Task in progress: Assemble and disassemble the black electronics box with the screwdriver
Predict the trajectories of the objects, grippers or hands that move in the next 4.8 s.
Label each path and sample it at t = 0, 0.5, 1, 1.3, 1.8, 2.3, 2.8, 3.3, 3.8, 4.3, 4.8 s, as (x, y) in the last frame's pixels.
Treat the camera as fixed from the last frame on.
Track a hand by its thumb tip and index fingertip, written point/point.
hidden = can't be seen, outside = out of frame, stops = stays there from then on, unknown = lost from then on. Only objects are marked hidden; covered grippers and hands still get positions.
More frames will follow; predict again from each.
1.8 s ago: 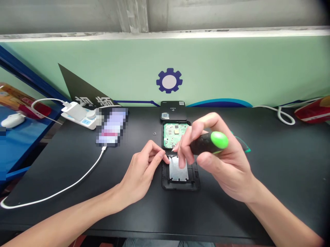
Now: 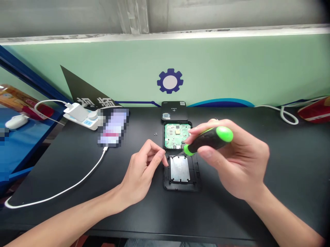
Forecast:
lime green and black screwdriver: (200, 143) (216, 129) (218, 128) (216, 128) (216, 129) (216, 128) (216, 129) (217, 130) (218, 131) (222, 152) (223, 157)
left hand: (164, 150)/(161, 159) (171, 152)/(168, 159) (170, 153)/(165, 146) (171, 153)/(167, 148) (170, 152)/(168, 151) (170, 153)/(169, 150) (170, 156)/(167, 151) (170, 157)/(167, 152) (172, 158)/(167, 153) (181, 179)/(180, 168) (184, 190)/(182, 170)
right hand: (192, 148)/(192, 134) (237, 104)/(222, 114) (240, 104)/(225, 115) (239, 105)/(223, 114) (239, 106)/(224, 114) (244, 107)/(226, 114) (243, 106)/(226, 115) (245, 107)/(226, 115) (243, 110)/(228, 116) (227, 155)/(210, 138) (220, 167)/(204, 146)

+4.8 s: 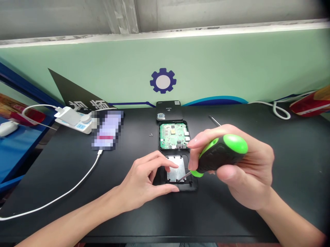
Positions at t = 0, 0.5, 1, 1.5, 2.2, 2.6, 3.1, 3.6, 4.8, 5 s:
lime green and black screwdriver: (212, 157) (211, 160) (211, 163) (210, 163) (211, 173) (215, 174) (213, 170) (219, 177) (230, 171) (229, 178)
left hand: (179, 191)/(177, 170) (180, 189)/(178, 178) (178, 186)/(178, 180) (175, 183)/(178, 181) (174, 181)/(177, 182) (174, 181)/(179, 183) (174, 182)/(176, 187) (172, 183)/(174, 178) (176, 191)/(171, 170) (177, 191)/(173, 170)
right hand: (209, 168)/(193, 146) (206, 175)/(191, 149) (203, 185)/(188, 157) (205, 193)/(188, 156) (218, 219)/(189, 177) (213, 204)/(193, 180) (242, 180)/(186, 176) (243, 216)/(212, 170) (262, 160)/(221, 192) unknown

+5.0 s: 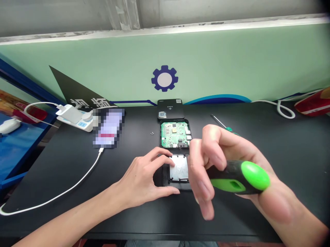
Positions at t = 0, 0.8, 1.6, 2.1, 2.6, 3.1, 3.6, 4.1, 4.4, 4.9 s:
lime green and black screwdriver: hidden hidden hidden (243, 168) (233, 177) hidden (235, 173) hidden (236, 181) hidden

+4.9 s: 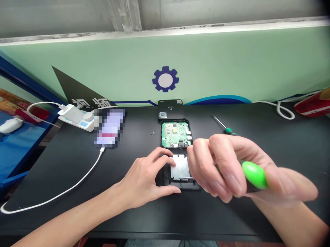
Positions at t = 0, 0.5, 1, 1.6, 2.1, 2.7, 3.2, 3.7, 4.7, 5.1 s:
lime green and black screwdriver: (247, 176) (249, 178) hidden hidden (279, 129) (235, 150) (229, 149) (239, 145) stops
black box cover with metal plate and label: (181, 169) (181, 169) (181, 170) (181, 171) (182, 171) (180, 176) (177, 180) (175, 164) (189, 168) (197, 155)
black box base with green circuit board: (176, 135) (176, 135) (176, 135) (176, 135) (176, 135) (176, 135) (176, 135) (176, 135) (176, 135) (177, 127)
left hand: (178, 189)/(174, 168) (178, 188)/(173, 169) (177, 188)/(174, 169) (179, 190)/(174, 169) (177, 183)/(180, 162) (173, 188)/(176, 165) (172, 191)/(174, 172) (171, 181)/(163, 161) (167, 155)/(169, 152) (161, 154)/(171, 151)
right hand: (276, 193)/(242, 191) (273, 176)/(247, 210) unknown

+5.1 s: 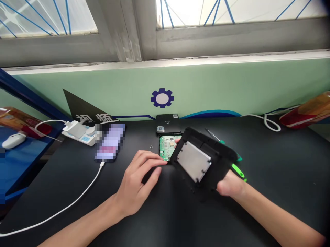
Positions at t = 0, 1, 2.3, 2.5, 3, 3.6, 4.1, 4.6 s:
black box cover with metal plate and label: (189, 170) (203, 145) (175, 168) (175, 168) (175, 168) (175, 168) (176, 170) (174, 173)
black box base with green circuit board: (171, 148) (174, 167) (175, 175) (174, 175) (174, 175) (174, 175) (176, 174) (174, 176)
left hand: (159, 168)/(167, 166) (160, 174)/(161, 175) (164, 189)/(160, 140) (165, 190)/(160, 141) (166, 190)/(161, 141) (165, 189)/(163, 144) (166, 191)/(166, 146) (163, 163)/(166, 152)

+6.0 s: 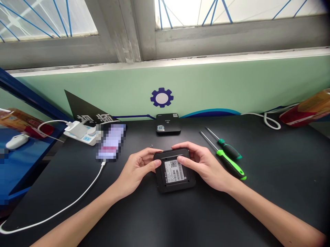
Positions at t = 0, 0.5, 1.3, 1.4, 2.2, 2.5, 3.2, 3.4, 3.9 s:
black box cover with metal plate and label: (174, 171) (174, 171) (175, 163) (175, 162) (171, 153) stops
black box base with green circuit board: (174, 175) (174, 175) (175, 169) (175, 168) (171, 161) stops
left hand: (162, 160)/(164, 151) (163, 161)/(165, 154) (168, 171)/(168, 158) (167, 168)/(167, 157) (165, 162)/(164, 153) (165, 162)/(164, 152) (168, 167)/(164, 152) stops
right hand: (178, 157)/(173, 151) (178, 157)/(173, 151) (180, 148)/(177, 142) (181, 148)/(177, 140) (176, 161)/(170, 146) stops

